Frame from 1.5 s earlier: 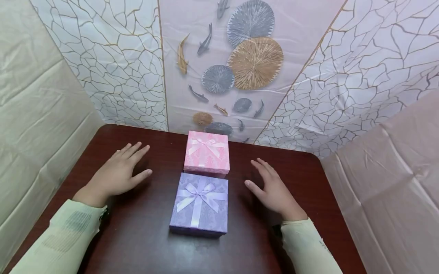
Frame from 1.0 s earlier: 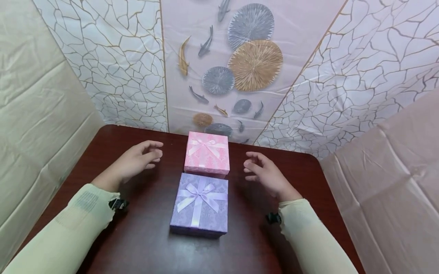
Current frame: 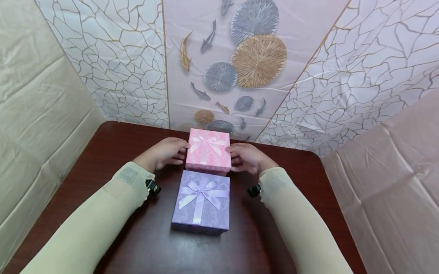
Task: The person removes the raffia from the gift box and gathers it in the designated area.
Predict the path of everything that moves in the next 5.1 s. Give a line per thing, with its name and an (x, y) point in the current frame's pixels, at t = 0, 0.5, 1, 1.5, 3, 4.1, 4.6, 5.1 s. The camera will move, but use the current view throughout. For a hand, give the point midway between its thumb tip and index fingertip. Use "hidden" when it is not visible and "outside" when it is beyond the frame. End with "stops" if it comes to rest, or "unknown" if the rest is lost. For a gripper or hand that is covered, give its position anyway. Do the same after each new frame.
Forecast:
pink gift box lid: (209, 149) (208, 149) (208, 149) (208, 148) (208, 141) (209, 134) stops
left hand: (195, 145) (195, 144) (198, 144) (198, 142) (195, 134) (193, 127) (194, 128) (194, 133)
right hand: (229, 149) (229, 147) (229, 147) (229, 146) (231, 139) (235, 139) (235, 135) (235, 141)

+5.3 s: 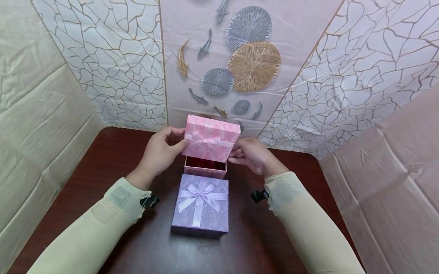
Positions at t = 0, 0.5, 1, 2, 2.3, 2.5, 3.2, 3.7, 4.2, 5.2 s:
pink gift box lid: (211, 139) (209, 140) (207, 143) (204, 145) (201, 145) (201, 144) (193, 143) (180, 140) (163, 141) (139, 144)
left hand: (192, 137) (187, 134) (186, 133) (187, 139) (186, 137) (184, 136) (178, 136) (166, 134) (151, 132) (127, 136)
right hand: (233, 145) (233, 142) (233, 144) (233, 142) (230, 142) (228, 141) (220, 140) (209, 139) (192, 143) (166, 144)

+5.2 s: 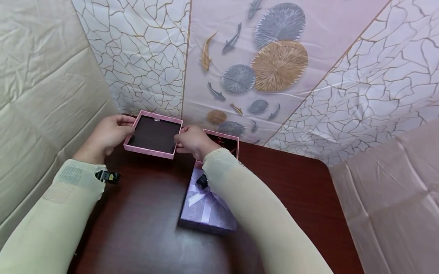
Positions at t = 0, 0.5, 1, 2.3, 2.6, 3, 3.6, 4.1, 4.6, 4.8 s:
pink gift box lid: (154, 135) (146, 139) (143, 143) (144, 147) (145, 147) (147, 147) (149, 142) stops
left hand: (142, 126) (136, 128) (134, 131) (135, 136) (136, 133) (136, 130) (159, 121) (199, 125) (211, 138) (213, 140)
right hand: (181, 138) (177, 141) (172, 145) (167, 145) (168, 145) (172, 143) (186, 128) (204, 133) (213, 140) (213, 142)

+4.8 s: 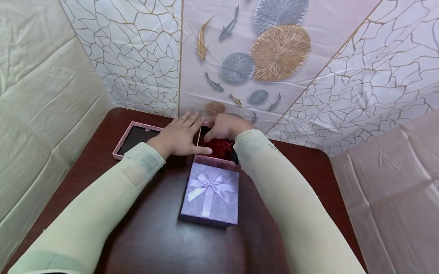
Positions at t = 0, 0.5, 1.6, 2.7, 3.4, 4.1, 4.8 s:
bunch of red raffia: (219, 148) (219, 148) (214, 149) (204, 147) (203, 149) (209, 151) (214, 147)
right hand: (211, 136) (209, 138) (211, 142) (210, 150) (212, 156) (213, 155) (216, 147)

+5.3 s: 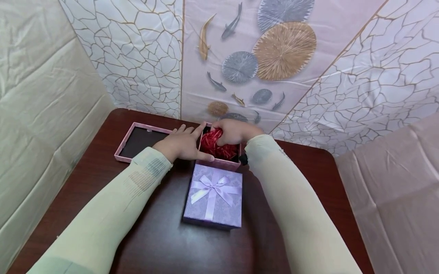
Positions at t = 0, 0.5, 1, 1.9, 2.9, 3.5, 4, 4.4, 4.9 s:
bunch of red raffia: (218, 144) (220, 138) (224, 134) (242, 127) (270, 139) (274, 145) (275, 150) (276, 153) (273, 157)
right hand: (222, 141) (226, 136) (231, 132) (251, 126) (278, 138) (284, 145) (284, 150) (284, 153) (282, 157)

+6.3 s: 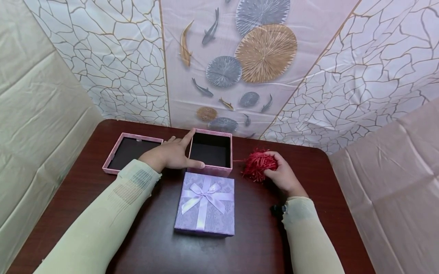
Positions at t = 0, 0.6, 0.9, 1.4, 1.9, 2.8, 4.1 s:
bunch of red raffia: (259, 165) (257, 166) (256, 165) (256, 163) (252, 161) stops

